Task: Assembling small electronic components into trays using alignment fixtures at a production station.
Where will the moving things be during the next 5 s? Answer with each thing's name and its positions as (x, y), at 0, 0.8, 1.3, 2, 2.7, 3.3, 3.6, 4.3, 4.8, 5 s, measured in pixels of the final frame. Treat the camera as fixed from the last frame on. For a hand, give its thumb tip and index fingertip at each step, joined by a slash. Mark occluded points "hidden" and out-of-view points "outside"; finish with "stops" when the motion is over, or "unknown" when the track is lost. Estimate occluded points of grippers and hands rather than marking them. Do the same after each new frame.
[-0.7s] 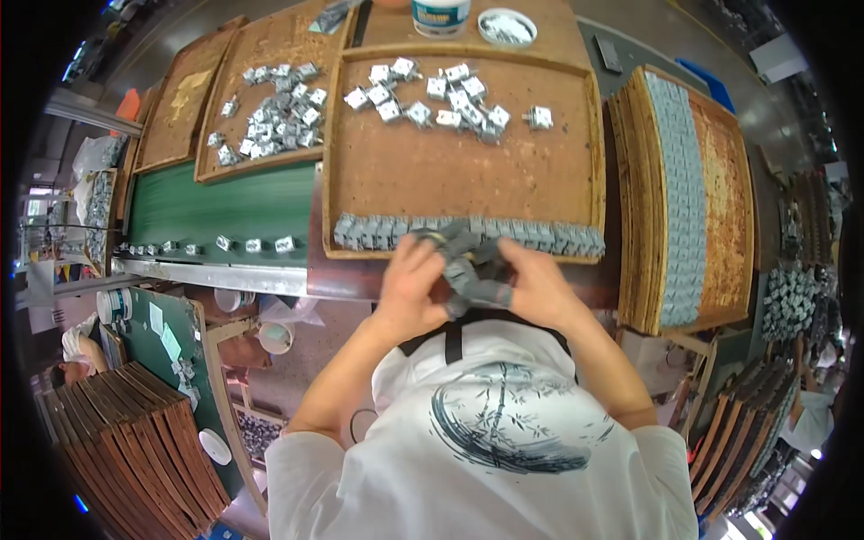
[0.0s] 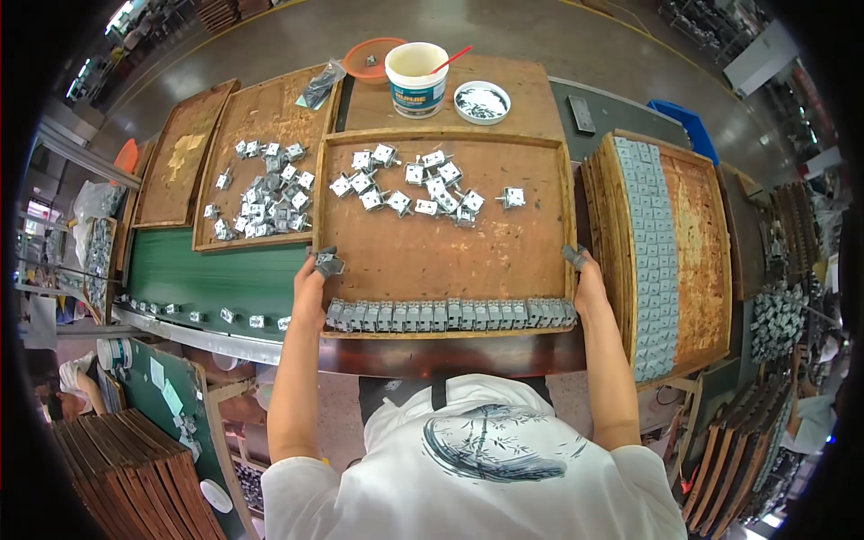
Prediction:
small metal component: (328, 261) (456, 247) (558, 267) (566, 267) stops
small metal component: (285, 323) (285, 323) (285, 323) (285, 323) (298, 321) (335, 148) (348, 165) (437, 302) (467, 292) (483, 300)
small metal component: (257, 321) (257, 321) (257, 321) (257, 321) (281, 309) (323, 242) (352, 201) (362, 234) stops
small gray square plate: (572, 254) (585, 255) (689, 207) hidden hidden hidden hidden hidden hidden hidden
small gray square plate: hidden hidden hidden hidden hidden hidden hidden (468, 301) (478, 294) (497, 307)
left hand: (330, 262)/(333, 246) (456, 261)/(453, 229) (549, 278)/(548, 261) (370, 294)/(363, 274) (289, 316)/(276, 302) (336, 162)/(317, 138) (348, 175)/(335, 150) (445, 317)/(448, 282) (464, 323)/(465, 266) (486, 326)/(486, 274)
right hand: (566, 247)/(565, 240) (583, 262)/(577, 248) (691, 208)/(682, 201) (683, 145)/(680, 137) (542, 269)/(539, 254) (531, 289)/(530, 275) (527, 286)/(526, 273) (471, 314)/(486, 293) (485, 306)/(489, 292) (486, 318)/(497, 296)

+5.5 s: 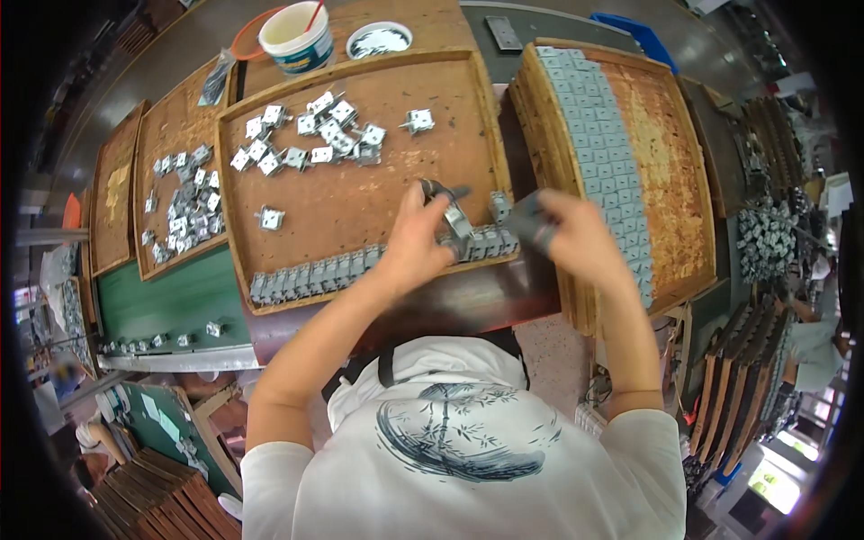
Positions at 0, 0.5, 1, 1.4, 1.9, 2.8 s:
small metal component: (458, 221) (479, 207) (475, 215) stops
small metal component: (271, 219) (271, 219) (271, 219) (271, 217) (315, 267) (375, 271)
small gray square plate: (527, 219) (594, 71) hidden hidden hidden hidden
left hand: (456, 244)/(464, 196) (475, 226)/(474, 197) (285, 237)/(275, 218) (280, 215)/(281, 199) (346, 268)/(327, 232) (388, 293)/(374, 232)
right hand: (523, 227)/(528, 216) (593, 67)/(598, 70) (615, 55)/(613, 50) (449, 185)/(446, 171) (393, 258)/(392, 235) (416, 275)/(409, 257)

